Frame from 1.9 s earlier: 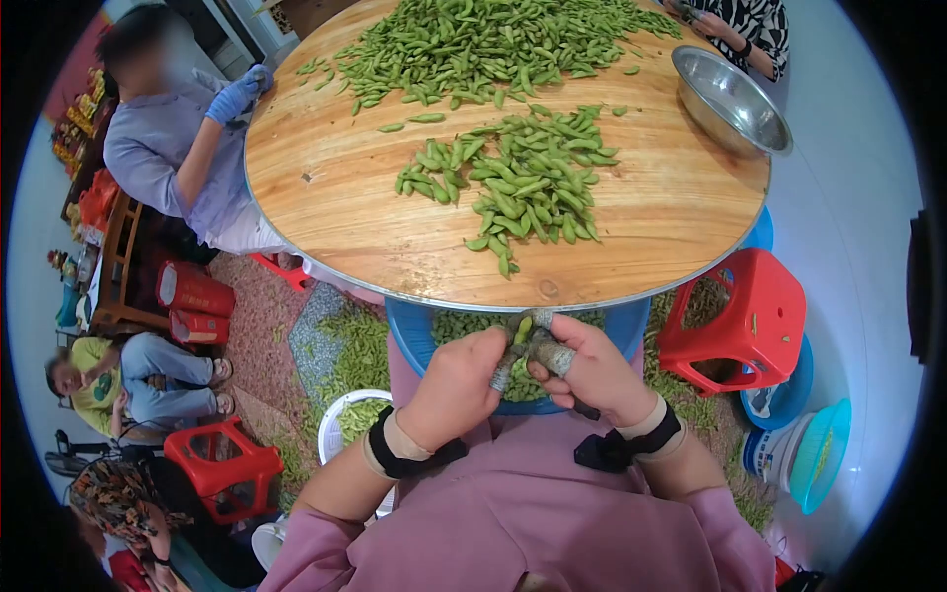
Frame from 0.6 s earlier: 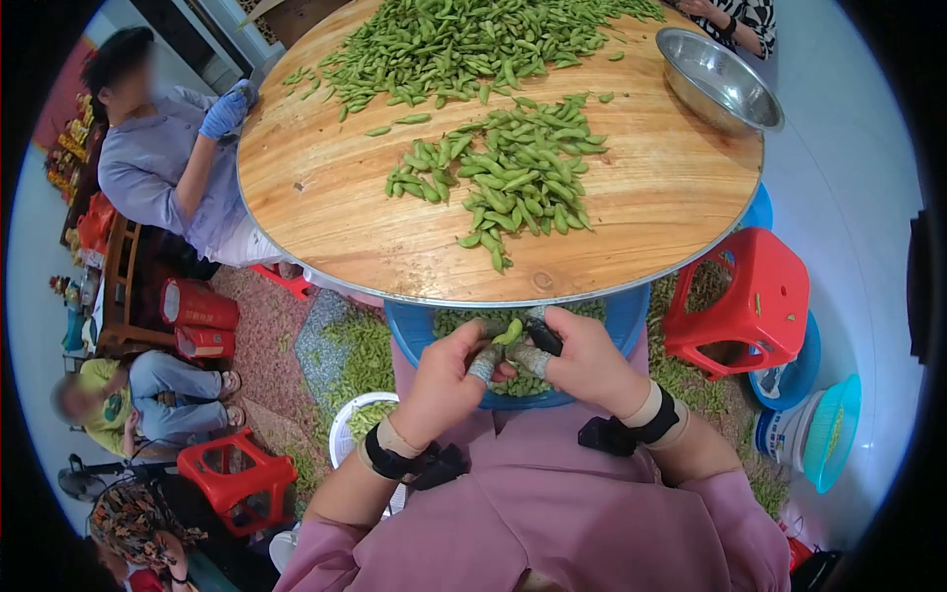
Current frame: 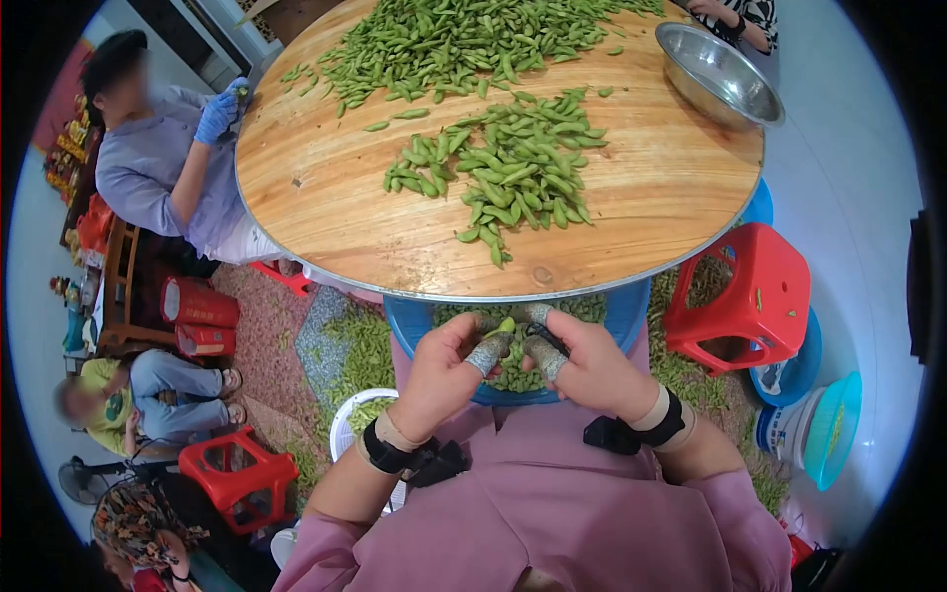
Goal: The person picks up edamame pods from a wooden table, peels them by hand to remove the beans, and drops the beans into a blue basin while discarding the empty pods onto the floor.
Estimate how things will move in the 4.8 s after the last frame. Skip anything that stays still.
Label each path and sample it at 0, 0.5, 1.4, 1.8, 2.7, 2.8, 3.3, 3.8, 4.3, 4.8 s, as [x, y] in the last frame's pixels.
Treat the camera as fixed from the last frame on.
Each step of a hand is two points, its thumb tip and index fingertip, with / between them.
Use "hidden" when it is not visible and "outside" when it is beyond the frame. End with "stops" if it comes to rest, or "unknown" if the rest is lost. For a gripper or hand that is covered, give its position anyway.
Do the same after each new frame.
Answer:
small black-handled knife: [549, 339] [548, 349] [558, 339] [498, 254] [528, 308] [529, 313] [506, 326] [514, 343] [544, 337] [537, 346]
green edamame pod: [505, 327] [511, 342] [499, 336] [480, 337] hidden hidden hidden hidden hidden hidden
green edamame pod: [496, 255] [496, 255] [496, 255] [498, 279] [501, 329] [505, 332] [489, 344] [491, 358] [513, 347] [506, 352]
left hand: [506, 347]/[511, 327] [496, 340]/[508, 338] [494, 346]/[505, 342] [457, 346]/[477, 328] [407, 395]/[402, 385] [415, 387]/[408, 378] [422, 372]/[420, 364] [438, 333]/[442, 328] [390, 326]/[391, 321] [484, 354]/[498, 361]
right hand: [542, 358]/[528, 340] [536, 355]/[517, 329] [554, 352]/[553, 334] [509, 273]/[512, 255] [512, 323]/[509, 309] [515, 325]/[512, 313] [496, 337]/[499, 332] [500, 352]/[503, 350] [527, 348]/[522, 340] [516, 362]/[506, 344]

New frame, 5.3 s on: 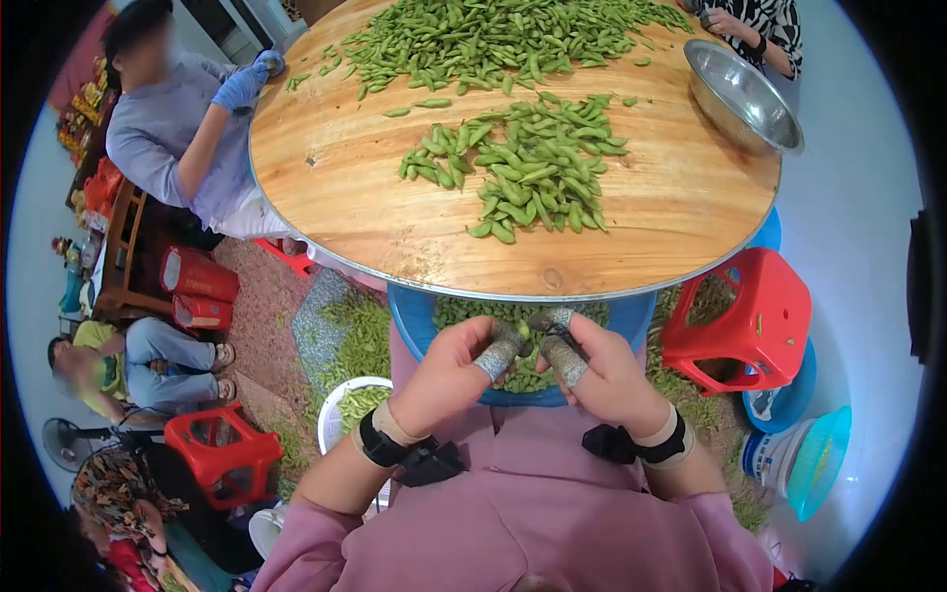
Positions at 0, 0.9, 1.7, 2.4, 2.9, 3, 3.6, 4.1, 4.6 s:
small black-handled knife: [568, 340] [560, 349] [566, 328] [545, 333] [541, 352] [549, 339] [538, 251] [555, 278] [557, 301]
green edamame pod: [524, 330] [521, 333] [525, 335] [477, 354] [445, 366] [404, 388] hidden hidden hidden
green edamame pod: hidden hidden hidden hidden hidden hidden hidden [508, 296] [524, 316]
left hand: [517, 348]/[521, 348] [510, 354]/[518, 339] [503, 334]/[527, 355] [500, 346]/[498, 346] [444, 377]/[439, 383] [400, 400]/[384, 391] [469, 250]/[472, 229] [494, 291]/[506, 305] [509, 321]/[521, 329]
right hand: [560, 359]/[539, 335] [551, 363]/[527, 322] [547, 343]/[532, 327] [535, 347]/[541, 328] [521, 363]/[528, 348] [536, 349]/[542, 337] [549, 271]/[548, 246] [540, 283]/[527, 261] [542, 312]/[536, 304]

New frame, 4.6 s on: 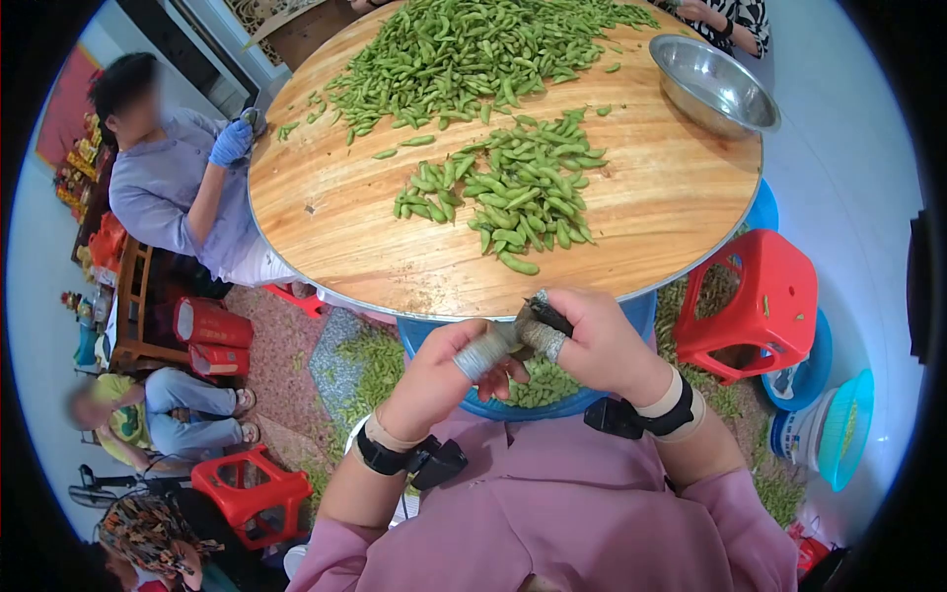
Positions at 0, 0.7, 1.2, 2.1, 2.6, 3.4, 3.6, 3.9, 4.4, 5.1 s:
small black-handled knife: [550, 317] [569, 341] [569, 354] [544, 334] [580, 334] [657, 333] [644, 337] [621, 343] [567, 355] [561, 349]
left hand: [507, 341]/[519, 346] [490, 364]/[497, 357] [497, 374]/[497, 366] [472, 374]/[468, 369] [477, 376]/[467, 374] [484, 380]/[479, 384] [497, 384]/[491, 387] [525, 388]/[520, 390] [530, 366]/[536, 347] [507, 339]/[525, 333]
right hand: [537, 329]/[531, 322] [551, 354]/[549, 339] [566, 369]/[562, 355] [538, 350]/[527, 310] [521, 360]/[521, 344] [639, 339]/[641, 348] [705, 357]/[714, 356] [708, 346]/[700, 330] [561, 384]/[547, 352] [547, 370]/[523, 350]

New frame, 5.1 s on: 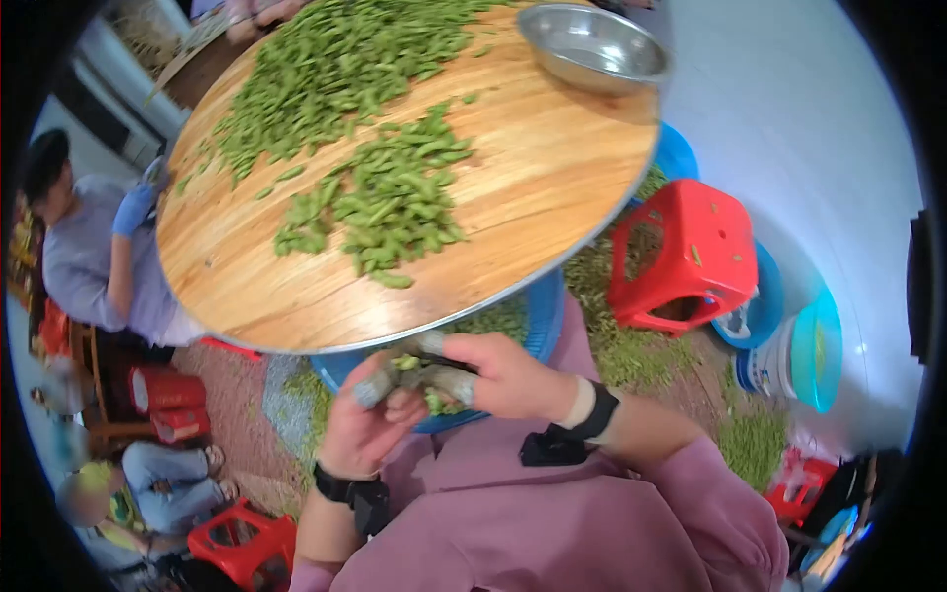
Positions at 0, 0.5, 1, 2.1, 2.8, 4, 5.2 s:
small black-handled knife: [441, 361] [443, 353] [428, 378] [435, 340] [457, 389] [450, 357] [451, 360]
green edamame pod: [391, 280] [391, 280] [391, 280] [390, 330] [413, 364] [427, 367] [429, 377]
left hand: [384, 362]/[404, 351] [393, 370]/[400, 376] [377, 394]/[384, 404] [381, 359]/[392, 354] [403, 387]/[401, 380] [414, 401]/[424, 393] [408, 390]/[420, 401]
right hand: [430, 386]/[402, 369] [431, 372]/[413, 357] [442, 386]/[434, 370] [430, 363]/[399, 330] [427, 380]/[394, 366] [443, 382]/[450, 358] [436, 383]/[434, 382]

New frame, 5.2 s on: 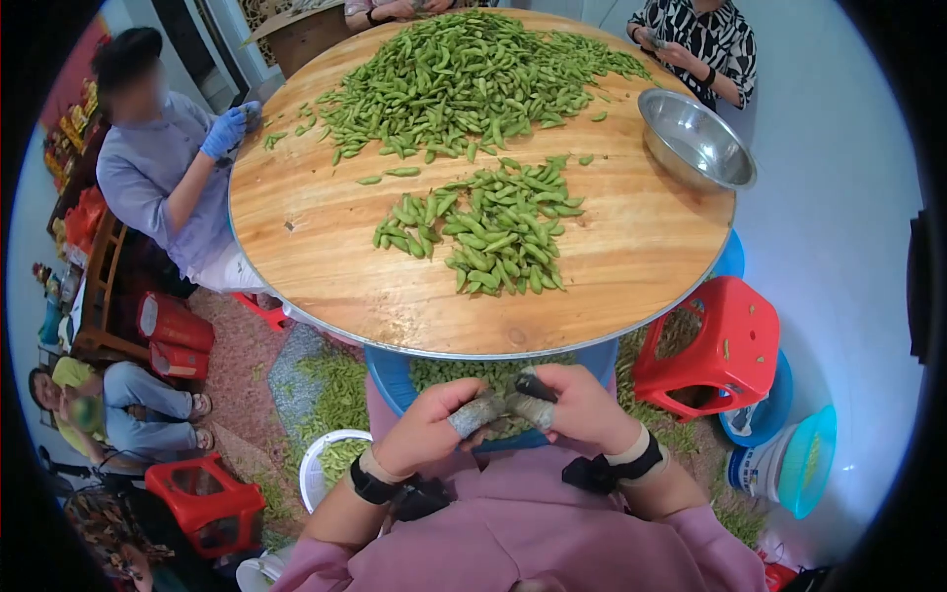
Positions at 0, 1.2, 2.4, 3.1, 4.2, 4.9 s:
small black-handled knife: [536, 389] [549, 341] [526, 367] [530, 381] [532, 388] [521, 375]
green edamame pod: hidden [499, 345] [495, 378] [498, 384] [498, 410] [485, 385]
left hand: [494, 407]/[500, 419] [488, 377]/[494, 362] [478, 394]/[488, 410] [485, 397]/[493, 405] [476, 403]/[489, 419] [482, 393]/[487, 399]
right hand: [518, 406]/[513, 405] [523, 354]/[518, 333] [508, 383]/[500, 379] [514, 401]/[505, 385] [509, 400]/[503, 401] [501, 394]/[491, 386]

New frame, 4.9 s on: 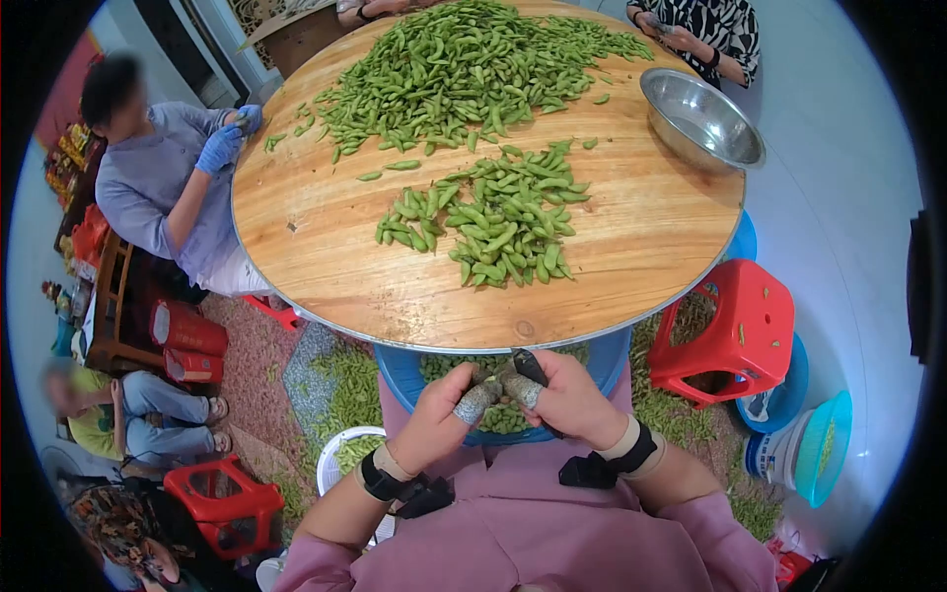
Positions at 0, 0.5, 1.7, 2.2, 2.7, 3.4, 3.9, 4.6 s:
small black-handled knife: [530, 369] [511, 399] [520, 389] [581, 241] [582, 259] [538, 370] [539, 365] [544, 374]
green edamame pod: [493, 380] [486, 393] [447, 404] hidden hidden hidden hidden hidden
green edamame pod: hidden hidden hidden hidden hidden hidden [505, 349] [513, 372]
left hand: [490, 389]/[495, 394] [469, 373]/[480, 384] [446, 387]/[450, 410] [360, 435]/[342, 426] [505, 393]/[503, 380] [509, 342]/[529, 338] [503, 368]/[510, 350] [500, 385]/[500, 377]
right hand: [510, 389]/[499, 381] [502, 408]/[502, 389] [509, 403]/[515, 386] [573, 254]/[583, 248] [572, 267]/[581, 256] [540, 368]/[539, 349] [532, 381]/[516, 337] [528, 390]/[498, 365]

